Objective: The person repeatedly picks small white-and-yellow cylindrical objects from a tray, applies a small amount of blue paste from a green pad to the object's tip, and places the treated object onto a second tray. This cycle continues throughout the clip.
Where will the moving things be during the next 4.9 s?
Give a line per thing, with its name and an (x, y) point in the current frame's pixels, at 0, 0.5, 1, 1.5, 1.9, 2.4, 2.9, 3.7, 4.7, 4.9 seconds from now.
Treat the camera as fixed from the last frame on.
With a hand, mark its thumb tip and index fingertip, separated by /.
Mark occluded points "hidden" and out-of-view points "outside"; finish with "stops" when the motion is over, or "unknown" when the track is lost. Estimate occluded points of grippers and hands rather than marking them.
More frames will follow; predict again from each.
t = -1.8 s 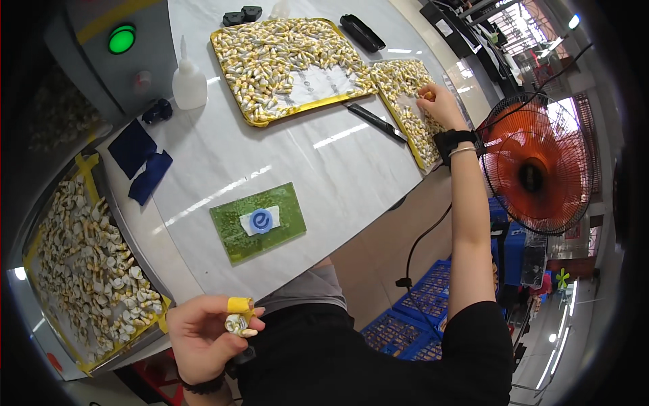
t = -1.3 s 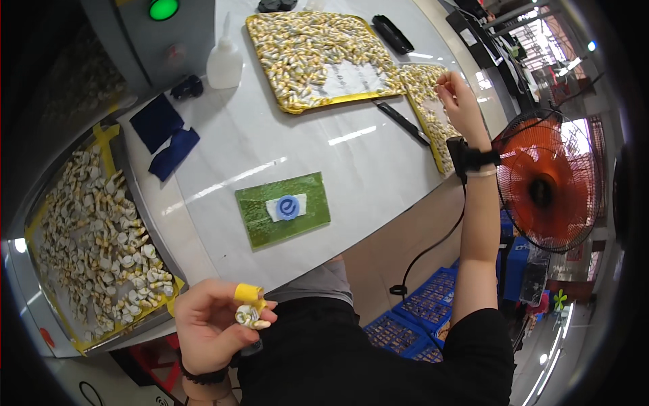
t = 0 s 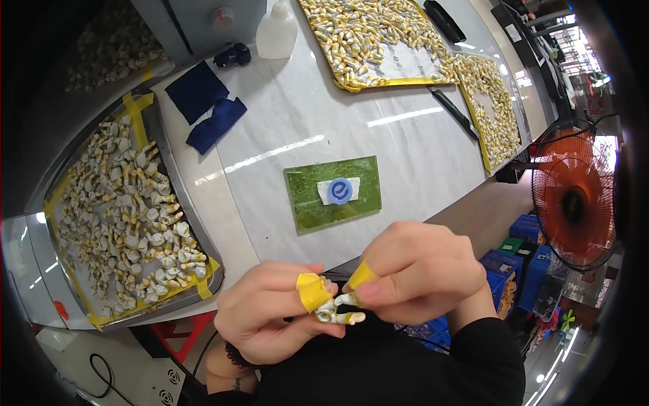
white-and-yellow figurine body: (326, 312) (334, 316) (334, 313) (343, 320) hidden hidden hidden hidden hidden hidden
white-and-yellow figurine body: hidden hidden hidden hidden hidden hidden (312, 336) (79, 124) (316, 290) (325, 294)
small white-and-yellow figurine limb: (346, 299) (348, 306) (328, 321) (348, 327) hidden hidden hidden hidden hidden hidden
small white-and-yellow figurine limb: hidden hidden hidden hidden hidden hidden hidden (421, 112) (355, 257) (336, 288)
left hand: (347, 326)/(320, 293) (355, 323)/(330, 299) (337, 328)/(327, 290) (342, 335)/(336, 307) (106, 228)/(95, 199) (105, 78)/(95, 58) (312, 350)/(319, 336) (56, 136)/(83, 104) (295, 294)/(327, 276) (303, 293)/(334, 288)
right hand: (359, 292)/(359, 289) (356, 301)/(357, 298) (366, 312)/(361, 299) (357, 341)/(362, 316) (415, 302)/(414, 255) (436, 234)/(446, 218) (439, 74)/(440, 73) (430, 112)/(422, 97) (364, 245)/(360, 241) (358, 278)/(349, 275)

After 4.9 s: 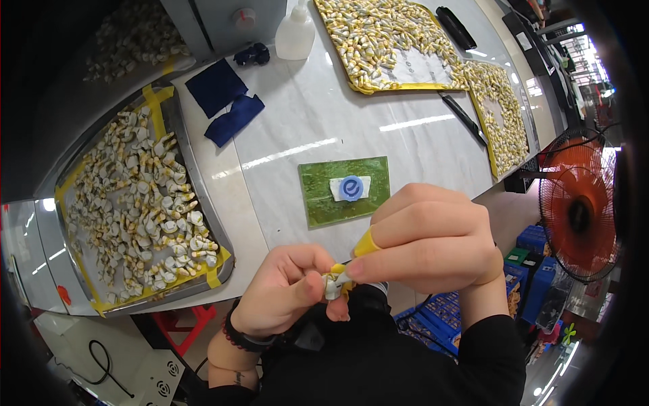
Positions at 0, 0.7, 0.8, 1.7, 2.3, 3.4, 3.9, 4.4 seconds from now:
white-and-yellow figurine body: (333, 285) (327, 276) (319, 284) (318, 294) (302, 287) (345, 307) (346, 296) (356, 318)
small white-and-yellow figurine limb: (344, 277) (344, 284) (337, 295) (334, 306) (323, 295) (367, 316) (356, 314) (370, 336)
small white-and-yellow figurine limb: hidden hidden hidden hidden (357, 193) (358, 294) (339, 310) (359, 326)
left hand: (312, 281)/(341, 281) (343, 292)/(333, 261) (338, 300)/(322, 267) (334, 318)/(315, 275) (328, 309)/(296, 266) (362, 317)/(338, 294) (354, 306)/(344, 273) (358, 325)/(355, 302)
right hand: (366, 269)/(357, 264) (423, 206)/(424, 183) (494, 122)/(499, 100) (396, 203)/(379, 185) (378, 196)/(373, 192) (368, 293)/(372, 287) (379, 297)/(380, 283) (369, 318)/(372, 308)

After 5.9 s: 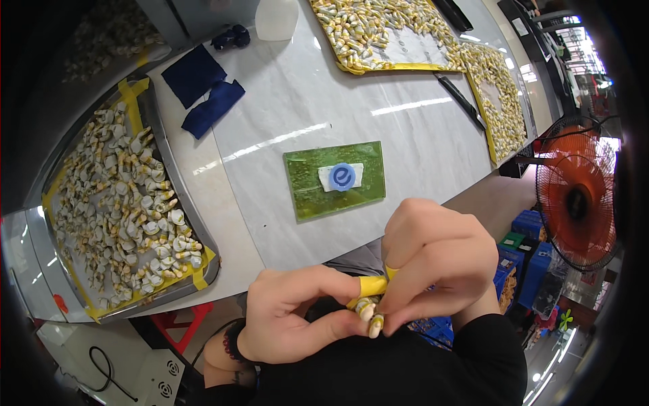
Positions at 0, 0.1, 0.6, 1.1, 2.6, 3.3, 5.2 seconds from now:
white-and-yellow figurine body: hidden hidden hidden hidden (285, 303) (271, 288) (326, 308)
small white-and-yellow figurine limb: hidden hidden hidden hidden hidden (349, 179) (343, 319)
left hand: (365, 322)/(366, 285) (364, 323)/(364, 287) (351, 325)/(340, 301) (81, 99)/(76, 78) (297, 328)/(289, 280) (264, 320)/(274, 267) (342, 327)/(319, 300)
right hand: (379, 331)/(391, 305) (382, 337)/(394, 306) (376, 321)/(378, 301) (403, 285)/(414, 256) (460, 49)/(459, 46) (381, 186)/(368, 175) (366, 310)/(366, 309)

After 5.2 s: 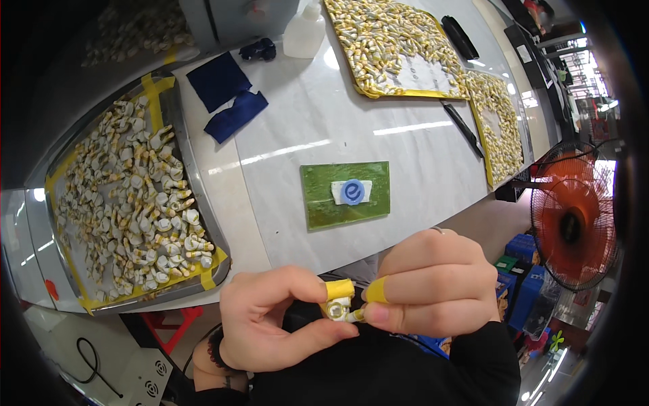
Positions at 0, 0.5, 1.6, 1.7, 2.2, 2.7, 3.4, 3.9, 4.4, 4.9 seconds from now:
white-and-yellow figurine body: (337, 309) (305, 303) (308, 304) (305, 304) (300, 295) (288, 282) (318, 285) (331, 303) (342, 314) (336, 326)
small white-and-yellow figurine limb: (356, 316) (312, 318) (323, 321) (321, 319) (318, 310) (302, 294) (324, 295) (351, 316) (363, 324) (353, 337)
small white-and-yellow figurine limb: hidden hidden (382, 197) (368, 198) (367, 198) (369, 224) (371, 279) (348, 297) (356, 305) (351, 321)
left hand: (351, 326)/(331, 301) (316, 320)/(303, 286) (313, 325)/(309, 284) (312, 326)/(305, 284) (307, 313)/(296, 272) (293, 304)/(289, 264) (308, 301)/(324, 266) (343, 316)/(332, 289) (354, 323)/(334, 301) (354, 337)/(333, 305)
right hand: (376, 309)/(378, 306) (548, 142)/(553, 132) (394, 202)/(384, 193) (389, 196)/(379, 189) (388, 198)/(381, 192) (377, 205)/(370, 197) (380, 272)/(387, 273) (350, 295)/(367, 296) (359, 303)/(373, 303) (362, 321)/(369, 320)

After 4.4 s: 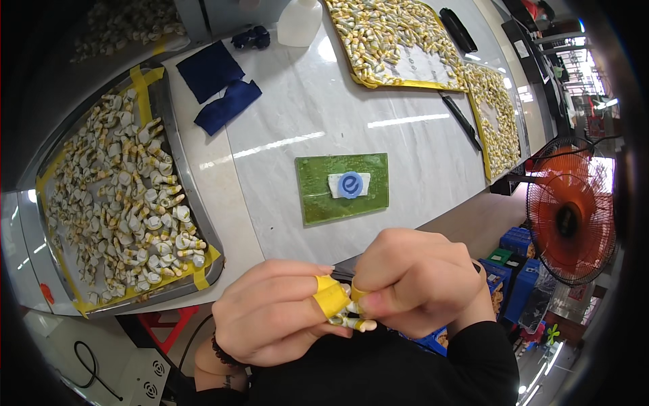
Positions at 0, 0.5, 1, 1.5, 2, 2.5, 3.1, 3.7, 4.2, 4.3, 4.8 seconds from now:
white-and-yellow figurine body: (341, 315) (335, 328) (265, 296) (269, 308) (273, 315) (277, 324) (292, 302) (317, 319) (339, 332) (347, 307) (359, 310)
small white-and-yellow figurine limb: (363, 325) (352, 339) (278, 311) (272, 314) (268, 313) (263, 311) (277, 289) (305, 328) (331, 360) (323, 318) (344, 329)
small white-and-yellow figurine limb: (355, 307) (351, 323) (288, 297) (288, 310) (282, 318) (275, 327) (292, 299) (322, 328) (350, 352) (342, 322) (363, 325)
narrow dark blue cloth: (227, 106) (227, 106) (227, 106) (249, 159) (297, 300) (254, 115) stops
left hand: (353, 323)/(332, 302) (354, 339)/(331, 307) (283, 339)/(266, 268) (257, 335)/(281, 283) (266, 319)/(316, 291) (219, 314)/(310, 319) (245, 310)/(319, 283) (157, 272)/(128, 254) (330, 368)/(329, 307) (333, 330)/(316, 286) (361, 325)/(339, 305)
right hand: (359, 304)/(374, 305) (362, 323)/(370, 323) (356, 233)/(333, 206) (291, 149)/(266, 152) (336, 291)/(288, 300) (356, 134)/(294, 108) (333, 315)/(343, 305) (409, 250)/(421, 242) (371, 319)/(378, 297) (363, 321)/(371, 301) (366, 316)/(382, 299)

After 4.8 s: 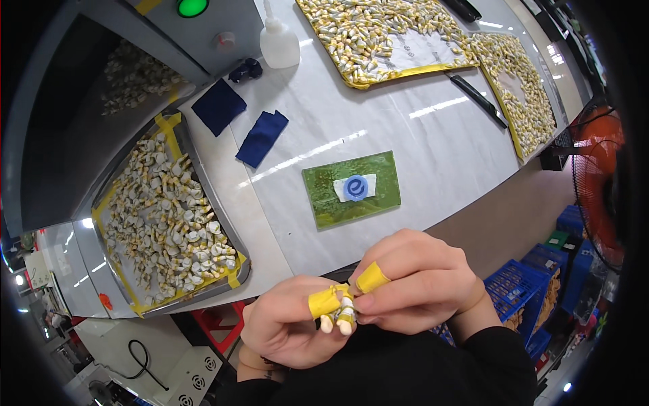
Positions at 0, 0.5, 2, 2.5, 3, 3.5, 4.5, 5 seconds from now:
white-and-yellow figurine body: (343, 308) (343, 311) (354, 309) (359, 303) (361, 304) (364, 304) (330, 293) (290, 296)
small white-and-yellow figurine limb: (327, 323) (323, 323) (337, 314) (343, 307) (346, 305) (348, 308) (323, 302) hidden
small white-and-yellow figurine limb: (346, 322) (345, 324) (357, 318) (363, 310) (365, 311) (368, 314) (339, 300) hidden
left hand: (349, 322)/(321, 301) (352, 324)/(316, 304) (356, 321)/(328, 303) (363, 313)/(336, 298) (362, 316)/(338, 297) (370, 331)/(328, 297) (332, 293)/(318, 281) (277, 296)/(271, 279)
right hand: (357, 314)/(357, 299) (360, 315)/(358, 303) (361, 312)/(365, 304) (368, 305)/(373, 298) (364, 316)/(373, 301) (366, 314)/(373, 303) (351, 303)/(349, 283) (350, 317)/(353, 288)

